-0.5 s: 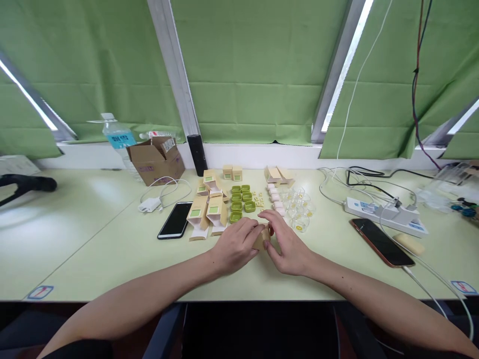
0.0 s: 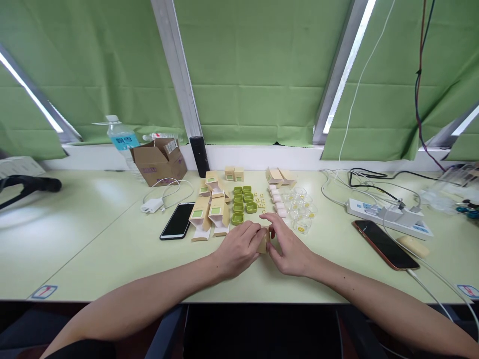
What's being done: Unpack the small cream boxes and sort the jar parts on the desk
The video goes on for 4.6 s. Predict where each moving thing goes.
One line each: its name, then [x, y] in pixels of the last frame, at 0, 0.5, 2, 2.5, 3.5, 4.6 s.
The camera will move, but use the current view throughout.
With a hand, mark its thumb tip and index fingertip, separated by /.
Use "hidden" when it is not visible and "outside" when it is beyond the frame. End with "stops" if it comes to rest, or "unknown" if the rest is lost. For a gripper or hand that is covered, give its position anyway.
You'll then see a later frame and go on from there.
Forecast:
small cream box with green label: [263, 241] [263, 237] [261, 238] [253, 222] [252, 210] [268, 213]
green jar lid: hidden hidden hidden [276, 215] [267, 239] [267, 239]
clear jar body: hidden hidden hidden [267, 217] [265, 247] [265, 247]
small yellow ring handle: hidden hidden hidden [281, 213] [265, 235] hidden
left hand: [254, 244]/[266, 236] [260, 243]/[266, 228] [263, 242]/[267, 221] [250, 229]/[258, 209] [241, 203]/[249, 200] [257, 233]/[256, 206]
right hand: [269, 247]/[259, 218] [275, 239]/[269, 213] [268, 234]/[267, 237] [280, 213]/[282, 218] [269, 223]/[264, 214] [268, 226]/[270, 207]

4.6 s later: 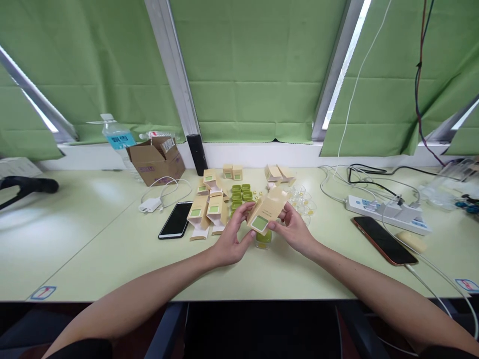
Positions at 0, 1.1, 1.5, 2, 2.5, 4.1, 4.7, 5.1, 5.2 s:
small cream box with green label: [266, 210] [266, 212] [264, 214] [263, 214] [256, 209] [260, 173] stops
left hand: [255, 231]/[254, 204] [257, 232]/[257, 210] [257, 230]/[258, 213] [258, 224]/[260, 219] [252, 213]/[249, 222] [253, 214]/[251, 214] [252, 234]/[259, 215] [264, 247]/[264, 228] [265, 246]/[264, 230]
right hand: [266, 224]/[268, 205] [266, 223]/[266, 211] [265, 226]/[266, 210] [266, 222]/[270, 211] [269, 218]/[274, 202] [266, 182]/[262, 184] [271, 189]/[266, 189] [265, 232]/[264, 233] [266, 230]/[266, 235]

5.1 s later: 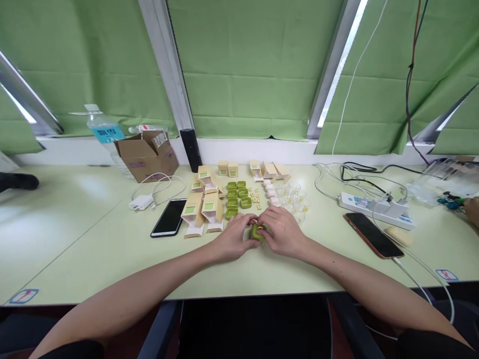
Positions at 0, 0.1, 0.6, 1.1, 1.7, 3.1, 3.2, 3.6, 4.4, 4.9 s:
green jar lid: [257, 231] [257, 231] [263, 220] [244, 202] [245, 203] [247, 205] [247, 203] [246, 218] stops
clear jar body: [257, 240] [257, 240] [259, 234] [256, 232] [318, 221] hidden hidden [310, 216] stops
pale pink jar insert: hidden hidden [259, 229] [243, 209] [245, 210] [248, 212] [248, 210] [249, 220] [254, 221] [253, 220]
small yellow ring handle: [261, 223] [262, 221] [264, 212] [243, 194] [245, 195] [247, 197] [247, 196] hidden hidden hidden
left hand: [260, 243]/[260, 225] [261, 243]/[260, 227] [259, 235]/[258, 209] [243, 207]/[239, 198] [244, 208]/[240, 198] [249, 207]/[243, 201] [248, 206]/[242, 202] [250, 209]/[244, 215] [249, 220]/[256, 212] [248, 219]/[253, 207]
right hand: [261, 229]/[260, 229] [262, 227]/[262, 231] [265, 214]/[268, 217] [262, 233]/[263, 238] [329, 219]/[327, 229] [295, 219]/[290, 219] [276, 219]/[270, 213] [252, 220]/[245, 215] stops

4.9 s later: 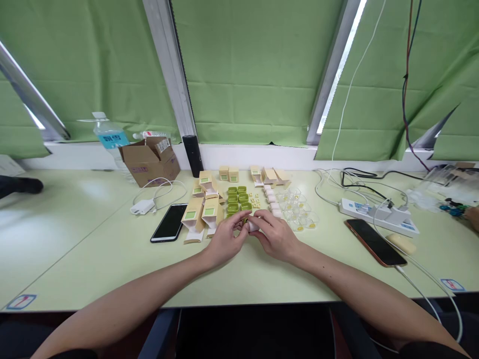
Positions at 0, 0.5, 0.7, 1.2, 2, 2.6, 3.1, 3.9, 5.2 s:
green jar lid: [245, 224] [246, 221] [247, 221] [241, 207] [246, 213] [248, 216] [251, 222] [249, 227] [235, 204]
pale pink jar insert: [253, 225] [253, 220] [253, 219] [271, 211] [266, 233] hidden hidden hidden [265, 233]
left hand: [248, 225]/[253, 212] [249, 222]/[254, 212] [253, 228]/[255, 212] [242, 213]/[240, 199] [247, 219]/[247, 204] [250, 224]/[239, 201] [248, 216]/[249, 229] [252, 224]/[253, 227] [240, 211]/[238, 197]
right hand: [254, 228]/[247, 220] [254, 225]/[246, 214] [255, 223]/[248, 213] [267, 216]/[269, 207] [272, 228]/[270, 221] [251, 222]/[242, 206] [255, 229]/[250, 213] [253, 230]/[245, 216] [267, 206]/[264, 209]

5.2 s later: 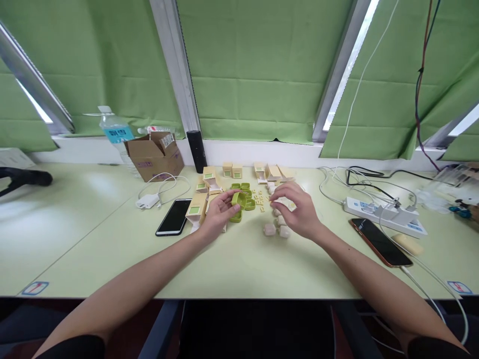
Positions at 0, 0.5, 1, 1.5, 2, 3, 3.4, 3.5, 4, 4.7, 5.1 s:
green jar lid: [239, 200] [239, 204] [249, 210] [255, 214] [251, 215] stops
small yellow ring handle: [271, 199] [257, 207] [261, 207] hidden hidden hidden hidden [261, 208] stops
small cream box with green label: [237, 171] [237, 171] [237, 171] [237, 171] [237, 171] [237, 171] [237, 171] [237, 171] [242, 171] [252, 235] [255, 237]
left hand: [244, 207]/[242, 194] [245, 208]/[240, 201] [254, 222]/[246, 220] [263, 221]/[255, 222] [253, 220]/[250, 216] [235, 210]/[236, 213] [234, 172]/[236, 161] [235, 173]/[237, 159] [239, 171]/[242, 162] [252, 250]/[250, 224] [247, 248]/[249, 226]
right hand: [271, 203]/[269, 206] [262, 207]/[258, 210] [268, 209]/[265, 211] [263, 208]/[261, 210] [261, 207]/[260, 208] [256, 220]/[255, 223] [255, 225]/[255, 230] [252, 244]/[256, 247] [248, 291]/[251, 290] [273, 217]/[263, 211] [270, 219]/[263, 213]

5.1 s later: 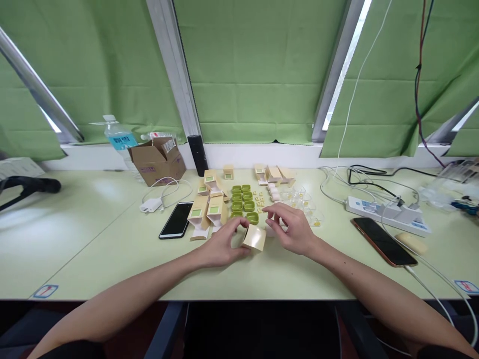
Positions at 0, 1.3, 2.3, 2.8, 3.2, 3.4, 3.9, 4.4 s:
small cream box with green label: [254, 238] [260, 225] [258, 223] [257, 225] [244, 207] [238, 200] [236, 201] [263, 190]
clear jar with green lid: hidden hidden hidden hidden [266, 209] [263, 218] [254, 251] [254, 251]
left hand: [248, 249]/[250, 227] [251, 235]/[258, 224] [245, 229]/[261, 212] [247, 233]/[270, 223] [233, 217]/[247, 198] [234, 211]/[239, 189] [234, 199]/[232, 190] [247, 202]/[248, 193]
right hand: [270, 220]/[263, 214] [279, 217]/[271, 213] [266, 227]/[268, 234] [263, 230]/[264, 235] [271, 210]/[279, 215] [268, 216]/[276, 220] [260, 236]/[258, 232] [263, 198]/[259, 193]

